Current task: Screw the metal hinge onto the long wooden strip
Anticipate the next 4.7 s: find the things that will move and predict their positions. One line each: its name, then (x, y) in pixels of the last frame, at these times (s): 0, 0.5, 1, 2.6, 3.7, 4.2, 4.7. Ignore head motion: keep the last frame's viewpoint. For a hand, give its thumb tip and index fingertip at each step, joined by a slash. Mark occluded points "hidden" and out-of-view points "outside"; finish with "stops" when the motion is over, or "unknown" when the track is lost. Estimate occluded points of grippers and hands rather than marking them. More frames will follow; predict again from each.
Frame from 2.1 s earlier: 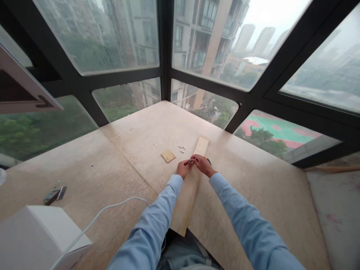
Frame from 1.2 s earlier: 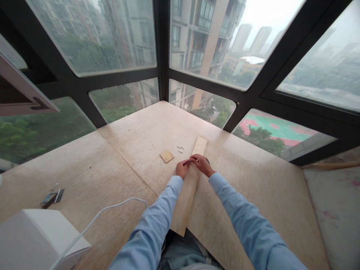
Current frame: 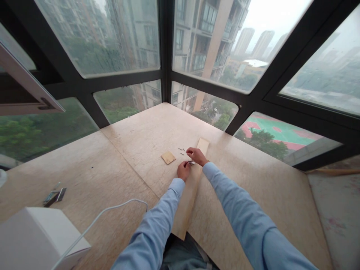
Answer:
small metal hinge: (191, 164) (191, 164) (190, 162) hidden (174, 161) (173, 160) (176, 159)
long wooden strip: (192, 187) (192, 187) (192, 187) (187, 170) (183, 166) stops
small metal screw: (186, 153) (180, 158) (180, 158) hidden hidden hidden hidden
right hand: (188, 154)/(186, 154) (193, 154)/(190, 151) (192, 184)/(195, 174) (177, 195)/(181, 177) (208, 221)/(205, 215) stops

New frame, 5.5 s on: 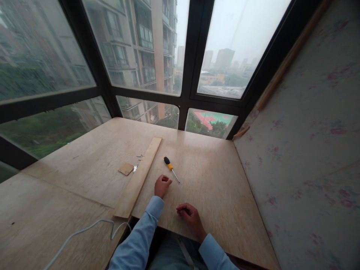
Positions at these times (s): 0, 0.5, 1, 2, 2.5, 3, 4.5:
yellow and black screwdriver: (170, 167) (170, 167) (156, 170) (123, 176) (129, 180) stops
right hand: (180, 210)/(178, 210) (192, 221)/(190, 221) (190, 224)/(187, 226) (189, 224)/(187, 227) (189, 224)/(187, 226) (191, 220)/(188, 221) (234, 204)/(231, 203)

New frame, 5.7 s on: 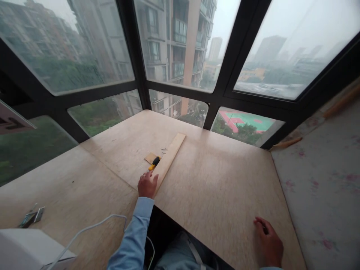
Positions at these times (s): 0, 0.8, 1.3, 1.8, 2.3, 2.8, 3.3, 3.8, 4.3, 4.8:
long wooden strip: (168, 160) (167, 161) (179, 157) (230, 166) (275, 212) (280, 229) (277, 227) (274, 221) stops
left hand: (157, 175)/(154, 172) (160, 185)/(150, 173) (171, 186)/(161, 176) (217, 211)/(201, 192) (225, 226)/(220, 213) (222, 234)/(222, 227) (220, 226)/(219, 223) (202, 213)/(206, 212) (176, 189)/(178, 187) (150, 175)/(148, 168)
right hand: (256, 222)/(256, 220) (250, 218)/(249, 215) (239, 210)/(236, 207) (227, 169)/(224, 168) (273, 200)/(268, 198) (272, 213)/(268, 211) (272, 212)/(271, 210) (277, 219)/(272, 217) (238, 224)/(237, 219) (216, 202)/(219, 215)

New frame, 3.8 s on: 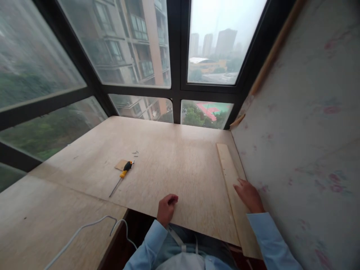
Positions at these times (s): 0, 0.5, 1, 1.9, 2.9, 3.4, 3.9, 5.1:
yellow and black screwdriver: (123, 175) (123, 175) (122, 175) (126, 167) (244, 182) (237, 189) (241, 190) (239, 192)
left hand: (175, 201)/(178, 199) (148, 188)/(151, 185) (122, 182)/(118, 177) (127, 169)/(126, 166) (212, 201)/(212, 196) (218, 218)/(221, 208) (215, 215)/(216, 204) (132, 168)/(133, 171)
right hand: (234, 184)/(232, 184) (203, 199)/(204, 195) (184, 187)/(190, 197) (174, 186)/(178, 196) (240, 174)/(239, 182) (233, 183)/(234, 189) (237, 182)/(235, 189) (236, 186)/(241, 195)

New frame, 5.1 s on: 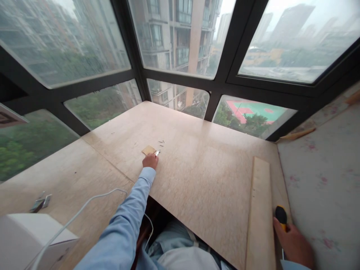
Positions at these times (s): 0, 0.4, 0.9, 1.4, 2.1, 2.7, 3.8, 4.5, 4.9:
small metal hinge: (157, 153) (155, 155) (177, 166) (213, 187) (235, 213) (229, 214) (231, 226) (234, 231) (235, 236)
yellow and black screwdriver: (282, 229) (281, 229) (276, 224) stops
left hand: (157, 156)/(157, 158) (155, 157)/(156, 159) (174, 169)/(175, 169) (208, 189)/(208, 191) (224, 205)/(224, 208) (223, 206)/(221, 210) (225, 217)/(225, 220) (228, 223)/(228, 225) (230, 229)/(227, 228)
right hand: (274, 216)/(278, 229) (273, 220)/(278, 230) (281, 229)/(285, 232) (251, 210)/(250, 203) (226, 215)/(228, 198) (224, 220)/(225, 201) (227, 231)/(227, 212) (231, 239)/(234, 221) (232, 242)/(232, 224)

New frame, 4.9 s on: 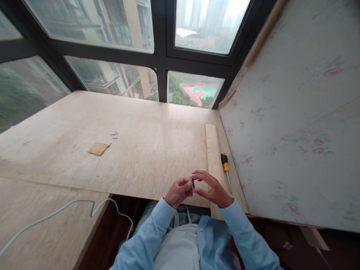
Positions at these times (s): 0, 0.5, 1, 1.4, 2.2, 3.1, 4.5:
small metal hinge: (192, 184) (195, 179) (199, 169) (199, 150) (205, 150) stops
left hand: (191, 183)/(191, 184) (192, 178)/(192, 182) (202, 168)/(198, 167) (205, 149)/(199, 150) (207, 150)/(204, 146) (207, 149)/(204, 147) (206, 151)/(205, 149)
right hand: (195, 191)/(192, 178) (197, 187)/(195, 175) (203, 178)/(204, 165) (209, 183)/(206, 168) (210, 154)/(209, 146) (208, 153)/(205, 150) (206, 154)/(205, 149)

